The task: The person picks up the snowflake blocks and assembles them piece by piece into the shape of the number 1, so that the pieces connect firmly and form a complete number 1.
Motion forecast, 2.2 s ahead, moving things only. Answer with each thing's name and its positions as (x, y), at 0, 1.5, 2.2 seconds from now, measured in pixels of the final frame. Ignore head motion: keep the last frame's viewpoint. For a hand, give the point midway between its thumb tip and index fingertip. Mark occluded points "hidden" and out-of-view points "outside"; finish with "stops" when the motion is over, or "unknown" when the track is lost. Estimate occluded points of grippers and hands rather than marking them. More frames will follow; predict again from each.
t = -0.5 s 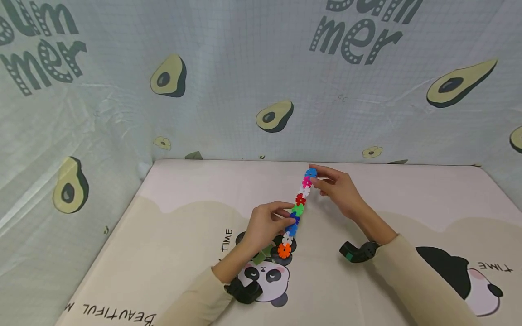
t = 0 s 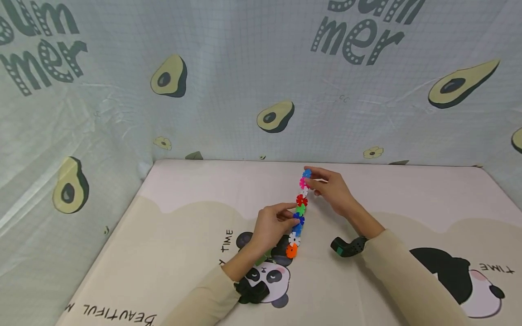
right hand: (302, 175) (293, 183) (294, 183)

